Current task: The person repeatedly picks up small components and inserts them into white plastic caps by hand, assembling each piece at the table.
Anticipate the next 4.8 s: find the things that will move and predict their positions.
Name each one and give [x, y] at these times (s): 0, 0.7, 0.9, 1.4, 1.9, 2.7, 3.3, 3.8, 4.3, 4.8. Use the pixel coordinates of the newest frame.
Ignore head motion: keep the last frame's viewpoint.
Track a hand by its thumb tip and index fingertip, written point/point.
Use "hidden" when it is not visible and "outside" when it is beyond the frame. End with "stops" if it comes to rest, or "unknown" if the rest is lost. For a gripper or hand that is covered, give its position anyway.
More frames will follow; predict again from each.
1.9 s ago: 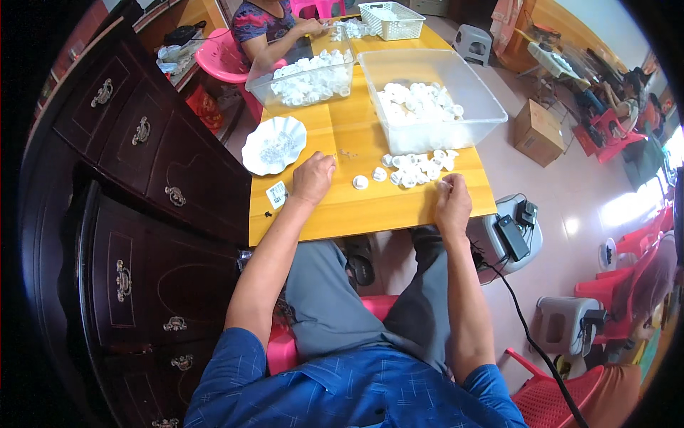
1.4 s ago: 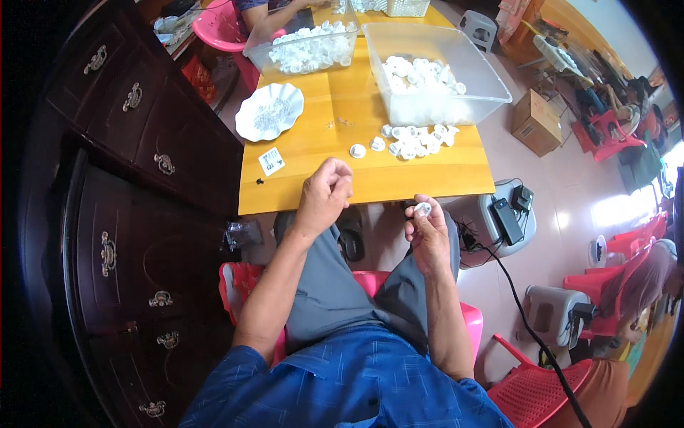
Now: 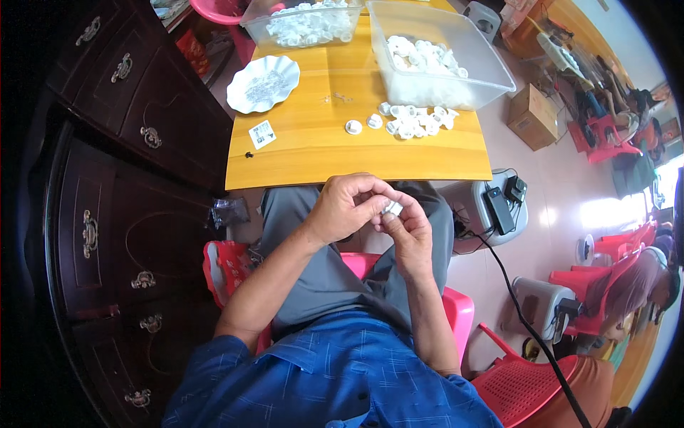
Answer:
white plastic cap: [392, 209] [389, 209] [389, 210] [392, 210] [385, 210] [346, 114] stops
white plastic cap: [374, 122] [374, 122] [374, 122] [374, 122] [374, 122] [378, 122] [378, 134] [380, 187] [383, 205] [385, 207]
left hand: [385, 201]/[393, 197] [382, 198]/[388, 197] [383, 198]/[388, 196] [383, 203]/[388, 200] [380, 202]/[382, 201] [331, 121]/[331, 107] [326, 107]/[329, 94] [338, 153]/[340, 149] [377, 200]/[382, 195] [378, 199]/[383, 197]
right hand: [386, 212]/[387, 191] [381, 215]/[383, 195] [382, 217]/[385, 197] [383, 218]/[389, 199] [379, 216]/[381, 202] [380, 132]/[383, 112] [377, 137]/[387, 132] [377, 192]/[379, 173] [377, 214]/[380, 189] [377, 217]/[382, 191]

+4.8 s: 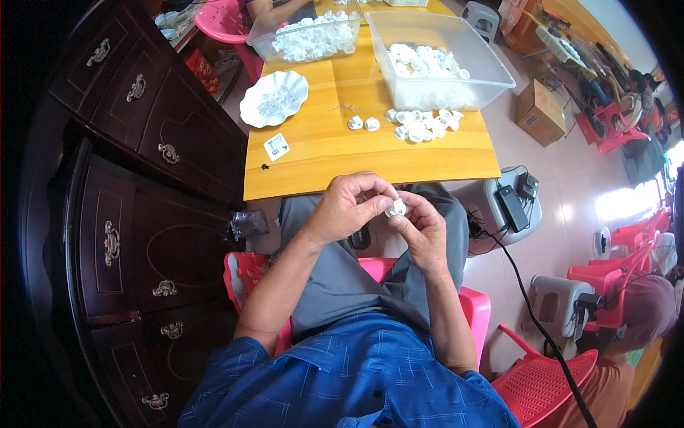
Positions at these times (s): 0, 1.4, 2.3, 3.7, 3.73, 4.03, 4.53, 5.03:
white plastic cap: [395, 208] [394, 210] [392, 208] [367, 132] stops
white plastic cap: [416, 135] [416, 135] [416, 135] [400, 165] [396, 168] [384, 192] [383, 195] [381, 198]
left hand: [389, 201]/[394, 199] [386, 200]/[388, 198] [385, 202]/[386, 201] [328, 113]/[331, 105] [326, 115]/[329, 107] [344, 155]/[346, 155] [381, 189]/[385, 187] [377, 191]/[382, 188]
right hand: [389, 218]/[393, 194] [385, 221]/[395, 204] [381, 216]/[392, 202] [405, 164]/[404, 162] [402, 168]/[399, 165] [394, 189]/[386, 180] [386, 202]/[385, 181] [377, 209]/[380, 183]

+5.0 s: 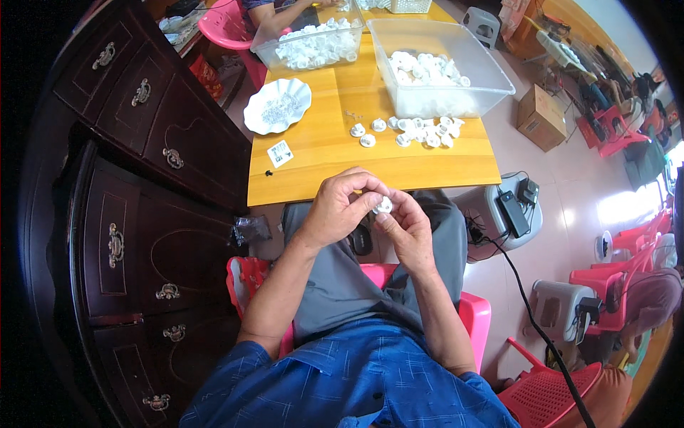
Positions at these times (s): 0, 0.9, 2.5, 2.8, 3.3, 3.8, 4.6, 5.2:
white plastic cap: [383, 204] [383, 205] [361, 147] stops
white plastic cap: [403, 140] [403, 140] [403, 140] [402, 144] [401, 159] [404, 164] [390, 191] [384, 207]
left hand: [378, 198]/[384, 195] [382, 201]/[386, 199] [353, 148]/[355, 142] [341, 130]/[343, 118] [345, 118]/[344, 118] [341, 129]/[339, 127] [360, 167]/[360, 170] [384, 191]/[380, 184]
right hand: [379, 216]/[382, 190] [381, 217]/[383, 192] [401, 156]/[403, 137] [404, 153]/[405, 140] [400, 167]/[406, 155] [398, 169]/[408, 159] [384, 200]/[388, 181] [380, 212]/[381, 190]

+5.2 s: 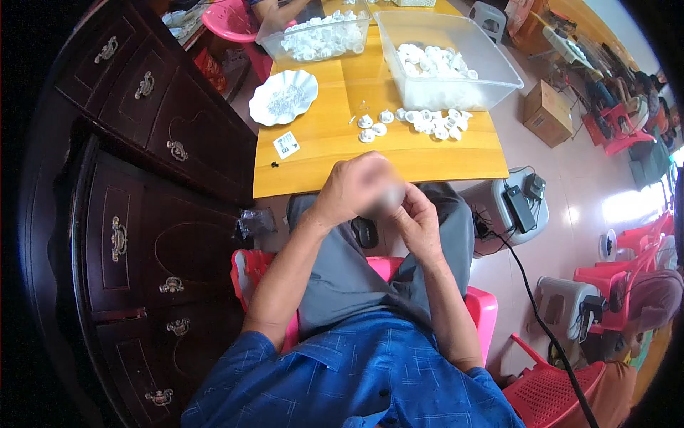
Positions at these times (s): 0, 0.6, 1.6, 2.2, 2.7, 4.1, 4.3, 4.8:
white plastic cap: [392, 199] [392, 204] [397, 214] [394, 202] [394, 200] [394, 201] [393, 202] [361, 167]
left hand: [393, 182]/[388, 176] [392, 184]/[388, 181] [395, 199]/[398, 197] [390, 191]/[392, 191] [389, 187]/[388, 187] [388, 193]/[388, 193] [388, 194]/[389, 194] [360, 164]/[358, 165]
right hand: [388, 204]/[388, 182] [387, 207]/[384, 192] [398, 203]/[394, 205] [389, 214]/[391, 187] [389, 212]/[391, 187] [390, 210]/[391, 193] [389, 207]/[389, 193] [411, 178]/[417, 157]

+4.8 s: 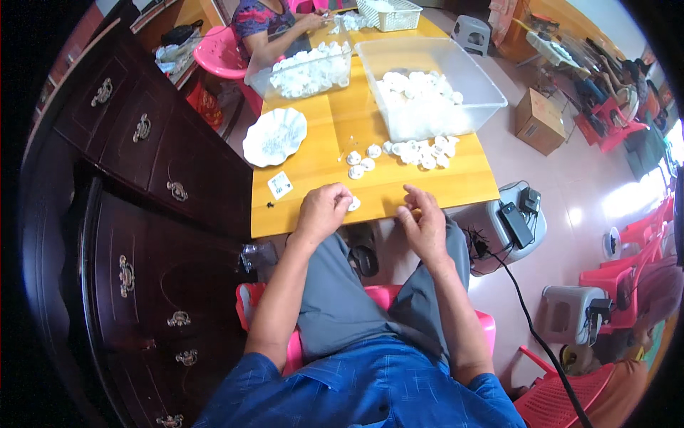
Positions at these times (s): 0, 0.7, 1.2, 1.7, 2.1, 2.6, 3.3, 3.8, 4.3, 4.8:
white plastic cap: [352, 203] [372, 171] stops
white plastic cap: [409, 156] [406, 174] [403, 187] [391, 207] [400, 217] [388, 234] stops
left hand: [351, 200]/[349, 201] [336, 160]/[334, 149] [321, 152]/[319, 153] [342, 192]/[343, 190] [363, 200]/[367, 199] [384, 222]/[389, 221] [386, 226]/[387, 225] stops
right hand: [401, 210]/[406, 189] [404, 170]/[408, 166] [398, 185]/[399, 187] [396, 197]/[385, 193] [395, 216]/[394, 201] [387, 240]/[389, 217] [382, 238]/[389, 222] [377, 242]/[389, 226] stops

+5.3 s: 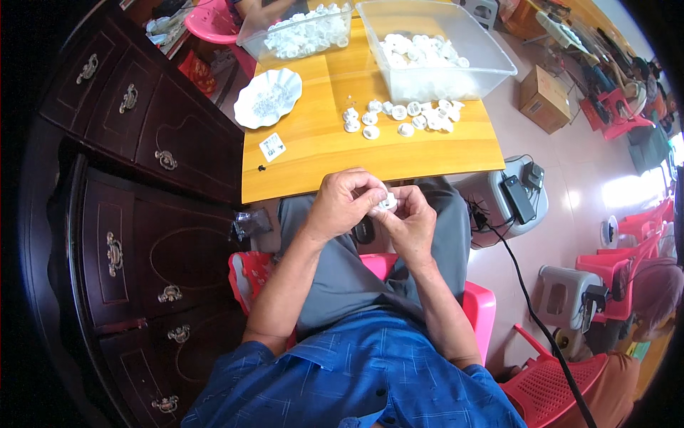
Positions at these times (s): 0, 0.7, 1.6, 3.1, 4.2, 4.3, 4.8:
white plastic cap: [387, 202] [358, 134] stops
white plastic cap: [406, 129] [404, 131] hidden [387, 170] [386, 202] stops
left hand: [380, 193]/[381, 193] [354, 133]/[352, 130] [333, 98]/[337, 96] [355, 158]/[355, 156] [376, 189]/[379, 190] stops
right hand: [369, 207]/[385, 199] [405, 145]/[406, 128] [387, 143]/[397, 132] [379, 172]/[386, 160] [381, 211]/[381, 192] [379, 212]/[381, 191] [394, 208]/[382, 191]

